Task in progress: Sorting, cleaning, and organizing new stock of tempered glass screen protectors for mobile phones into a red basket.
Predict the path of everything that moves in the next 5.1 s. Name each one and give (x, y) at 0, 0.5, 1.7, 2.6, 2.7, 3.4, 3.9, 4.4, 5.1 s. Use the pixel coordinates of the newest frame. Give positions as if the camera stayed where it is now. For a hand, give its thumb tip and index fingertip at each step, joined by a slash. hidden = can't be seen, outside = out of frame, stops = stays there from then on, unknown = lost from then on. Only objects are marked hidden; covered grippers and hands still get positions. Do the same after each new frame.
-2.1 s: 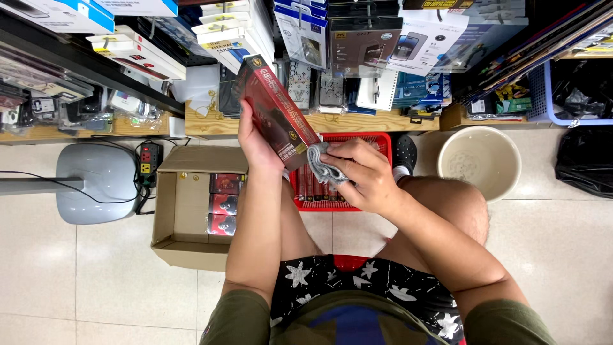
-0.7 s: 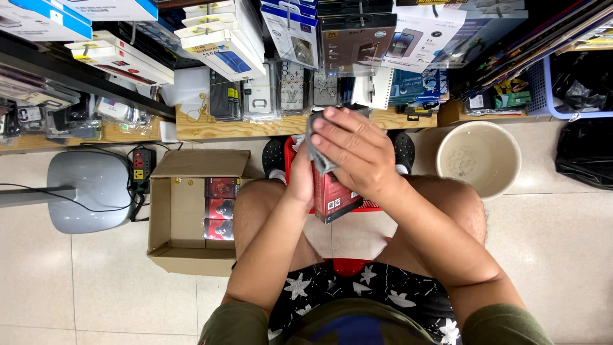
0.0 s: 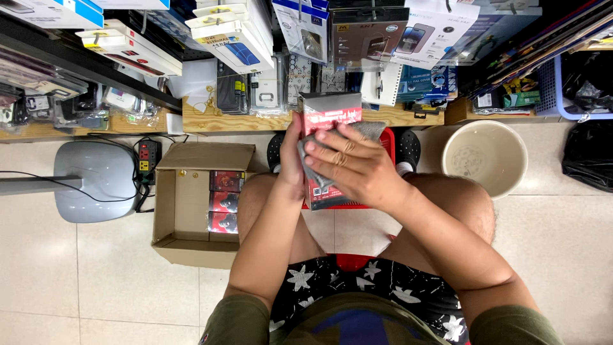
red and black screen protector box: (332, 149) (299, 128) (343, 154) (346, 165) (348, 161) (299, 121) (286, 120) (278, 119) (310, 114)
grey cleaning cloth: (330, 153) (311, 190) (406, 102) (371, 111) (391, 98) (329, 164) (329, 152) (340, 133) (356, 128)
left hand: (298, 117)/(331, 119) (262, 96)/(312, 93) (316, 114)/(351, 121) (332, 128)/(360, 142) (330, 127)/(355, 131) (256, 114)/(293, 99) (246, 113)/(268, 96) (230, 117)/(255, 99) (348, 120)/(286, 90)
right hand: (317, 169)/(307, 160) (303, 211)/(290, 207) (401, 104)/(404, 93) (375, 111)/(372, 98) (391, 97)/(393, 80) (333, 168)/(331, 153) (333, 151)/(326, 146) (343, 132)/(337, 125) (349, 127)/(351, 109)

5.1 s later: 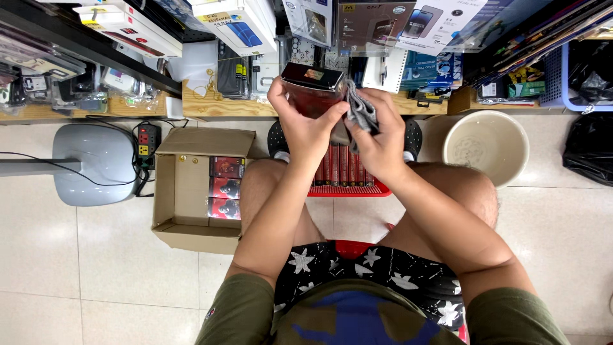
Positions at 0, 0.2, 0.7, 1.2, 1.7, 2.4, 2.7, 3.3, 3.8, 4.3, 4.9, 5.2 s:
red and black screen protector box: (314, 98) (324, 104) (342, 90) (330, 93) (347, 100) (335, 103) (347, 108) (346, 109) (358, 124) (340, 107) (341, 115) (340, 105)
grey cleaning cloth: (360, 113) (365, 107) (400, 97) (373, 96) (428, 81) (469, 190) (456, 176) (465, 178) stops
left hand: (352, 106)/(289, 73) (337, 98)/(297, 70) (341, 107)/(332, 79) (346, 113)/(345, 90) (352, 115)/(341, 93) (335, 110)/(322, 93) (348, 114)/(337, 88) (345, 117)/(335, 95) (355, 118)/(349, 107) (349, 111)/(318, 78) (358, 129)/(334, 85) (350, 122)/(341, 78)
right hand: (353, 112)/(356, 93) (352, 109)/(361, 89) (400, 95)/(401, 83) (382, 97)/(367, 88) (440, 67)/(437, 54) (472, 190)/(476, 187) (460, 181)/(461, 176) (460, 185)/(475, 182) (485, 120)/(492, 110) (345, 119)/(353, 98) (365, 113)/(363, 96) (363, 112)/(364, 94)

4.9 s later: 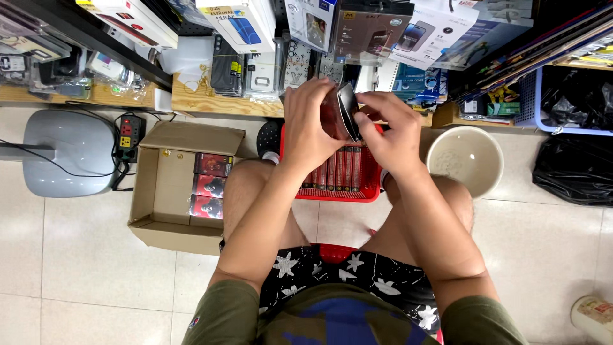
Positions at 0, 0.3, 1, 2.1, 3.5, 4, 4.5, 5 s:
red and black screen protector box: (337, 112) (336, 104) (348, 103) (331, 90) (327, 22) (277, 7) (311, 117) (304, 145)
stack of white-sleeved screen protectors: hidden hidden (346, 105) (333, 88) (378, 92) (436, 52) (436, 72) (436, 88)
left hand: (352, 129)/(332, 82) (344, 122)/(339, 76) (362, 136)/(333, 72) (337, 117)/(318, 56) (376, 45)/(416, 36) (304, 57)/outside (329, 125)/(290, 98) (321, 158)/(286, 137)
right hand: (361, 112)/(360, 95) (358, 111)/(361, 93) (384, 108)/(381, 92) (372, 118)/(358, 122) (382, 92)/(374, 64) (466, 73)/(450, 37) unknown

